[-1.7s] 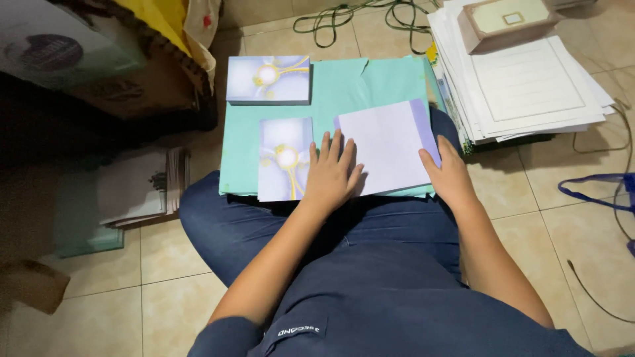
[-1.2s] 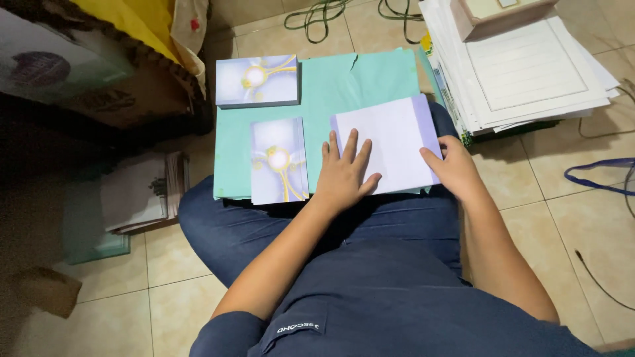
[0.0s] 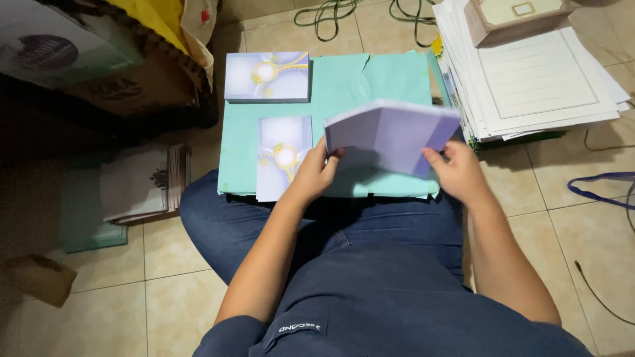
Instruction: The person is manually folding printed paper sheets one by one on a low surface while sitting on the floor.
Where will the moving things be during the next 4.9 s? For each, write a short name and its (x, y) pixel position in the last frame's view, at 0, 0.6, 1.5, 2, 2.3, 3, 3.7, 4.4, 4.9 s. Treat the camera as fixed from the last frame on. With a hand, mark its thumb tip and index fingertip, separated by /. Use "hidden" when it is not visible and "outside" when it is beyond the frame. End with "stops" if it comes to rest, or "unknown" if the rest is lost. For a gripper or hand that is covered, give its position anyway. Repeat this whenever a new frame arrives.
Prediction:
stack of unfolded purple-edged sheets: (391, 139) (377, 150) (386, 145) (388, 136) (388, 145) stops
lavender and gold printed sheet: hidden hidden hidden (387, 135) (389, 134) (364, 146) (387, 139) (387, 145) (381, 143)
left hand: (337, 156)/(340, 146) (347, 157)/(338, 153) (378, 143)/(370, 109) (395, 149)/(386, 119) (391, 150)/(387, 121) (342, 126)/(337, 104) (388, 158)/(398, 136) (395, 134)/(395, 134) (393, 131)/(390, 126)
right hand: (422, 150)/(427, 156) (434, 158)/(427, 153) (428, 144)/(428, 141) (421, 141)/(445, 132) (436, 140)/(433, 126) (380, 158)/(385, 136) (441, 145)/(451, 122) (400, 166)/(428, 120) (384, 167)/(394, 139)

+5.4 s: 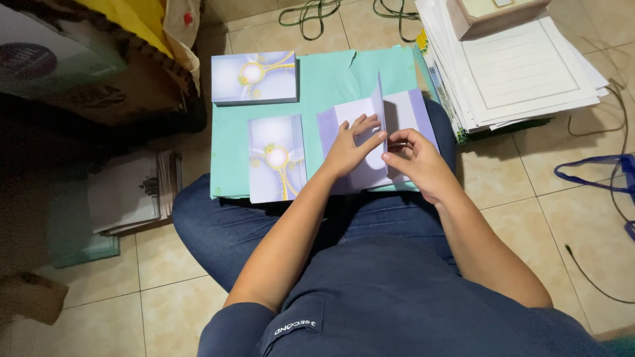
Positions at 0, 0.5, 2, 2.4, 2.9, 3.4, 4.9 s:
lavender and gold printed sheet: (374, 139) (374, 138) (355, 147) (359, 147) (358, 149) stops
left hand: (386, 133)/(380, 124) (375, 133)/(374, 123) (361, 132)/(356, 105) (359, 131)/(355, 106) stops
right hand: (381, 158)/(388, 140) (390, 165)/(400, 131) (385, 162)/(371, 137) (376, 125)/(360, 103) (379, 140)/(371, 115) (385, 167)/(371, 144) (386, 161)/(369, 139)

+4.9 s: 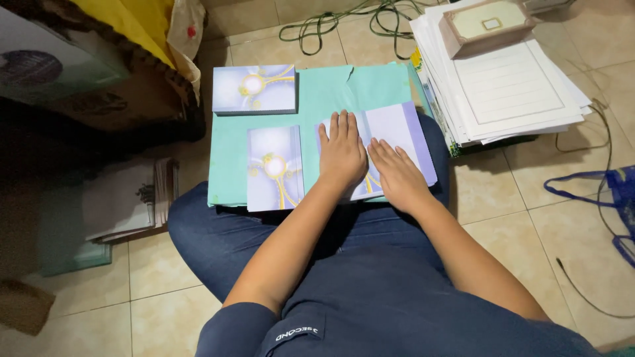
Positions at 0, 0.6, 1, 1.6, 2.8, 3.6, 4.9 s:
lavender and gold printed sheet: (354, 157) (354, 159) (360, 156) (359, 157) (280, 163) stops
lavender and gold printed sheet: hidden hidden hidden hidden (373, 153) (375, 146) (360, 149)
left hand: (359, 139)/(351, 117) (358, 141)/(352, 118) (356, 141)/(348, 118) (359, 140)/(351, 116) (282, 192)/(295, 171) (378, 162)/(375, 134) (351, 153)/(352, 133)
right hand: (385, 168)/(369, 146) (386, 173)/(373, 149) (371, 130)/(362, 107) (377, 143)/(369, 120) (385, 153)/(378, 140) (402, 158)/(430, 131) (375, 164)/(374, 143)

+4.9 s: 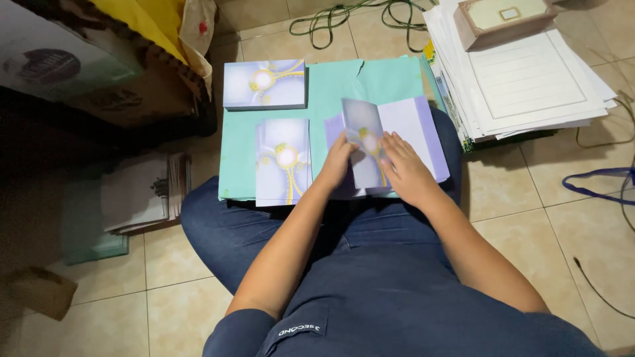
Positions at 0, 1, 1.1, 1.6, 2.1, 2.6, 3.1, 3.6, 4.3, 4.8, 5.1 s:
left hand: (358, 149)/(359, 129) (369, 137)/(363, 112) (371, 137)/(362, 112) (373, 133)/(371, 108) (368, 128)/(361, 105) (368, 129)/(363, 105) (369, 130)/(370, 107) (367, 129)/(361, 106) stops
right hand: (381, 160)/(380, 139) (388, 145)/(377, 119) (392, 154)/(382, 129) (385, 148)/(378, 123) (384, 139)/(376, 114) (385, 147)/(375, 121) (395, 172)/(385, 148) (383, 141)/(376, 115) (380, 126)/(372, 102) (386, 145)/(377, 120) (384, 136)/(373, 113)

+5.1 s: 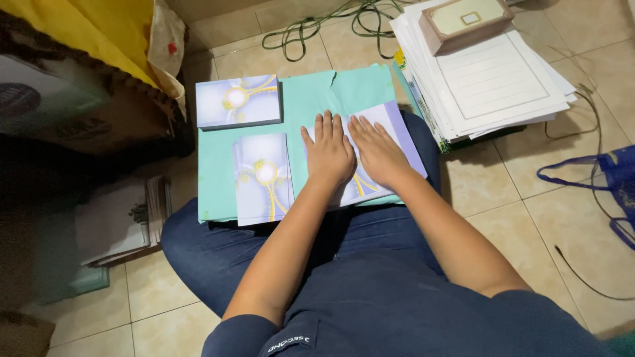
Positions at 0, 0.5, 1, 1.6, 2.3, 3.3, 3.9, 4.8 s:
lavender and gold printed sheet: (348, 162) (348, 161) (345, 161) (345, 163) (268, 175) (262, 178) stops
lavender and gold printed sheet: hidden hidden hidden hidden (364, 157) (363, 151) (368, 148) (339, 163)
left hand: (345, 138)/(337, 118) (345, 139)/(337, 118) (345, 139)/(335, 118) (351, 150)/(349, 123) (290, 208)/(296, 180) (375, 166)/(363, 139) (360, 149)/(364, 136) (347, 152)/(341, 132)
right hand: (362, 146)/(349, 124) (363, 142)/(351, 119) (374, 176)/(362, 153) (374, 164)/(364, 142) (376, 161)/(367, 141) (392, 158)/(417, 137) (381, 172)/(380, 148) (372, 177)/(354, 163)

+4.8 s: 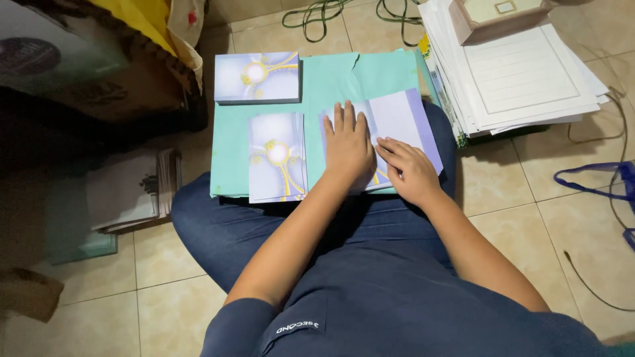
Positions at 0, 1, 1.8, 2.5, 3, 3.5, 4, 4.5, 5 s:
lavender and gold printed sheet: (357, 146) (362, 145) (365, 145) (363, 146) (361, 147) (361, 148) (364, 150) (350, 152) (281, 157)
left hand: (366, 135)/(362, 114) (366, 133)/(359, 107) (365, 124)/(359, 100) (363, 126)/(360, 100) (364, 126)/(358, 101) (364, 126)/(358, 102) (366, 129)/(359, 104) (363, 196)/(380, 167) (296, 199)/(308, 175)
right hand: (390, 163)/(373, 146) (384, 138)/(373, 113) (380, 126)/(369, 102) (380, 128)/(367, 104) (385, 145)/(376, 121) (394, 170)/(378, 146) (385, 136)/(374, 111) (394, 139)/(384, 118) (394, 138)/(385, 120)

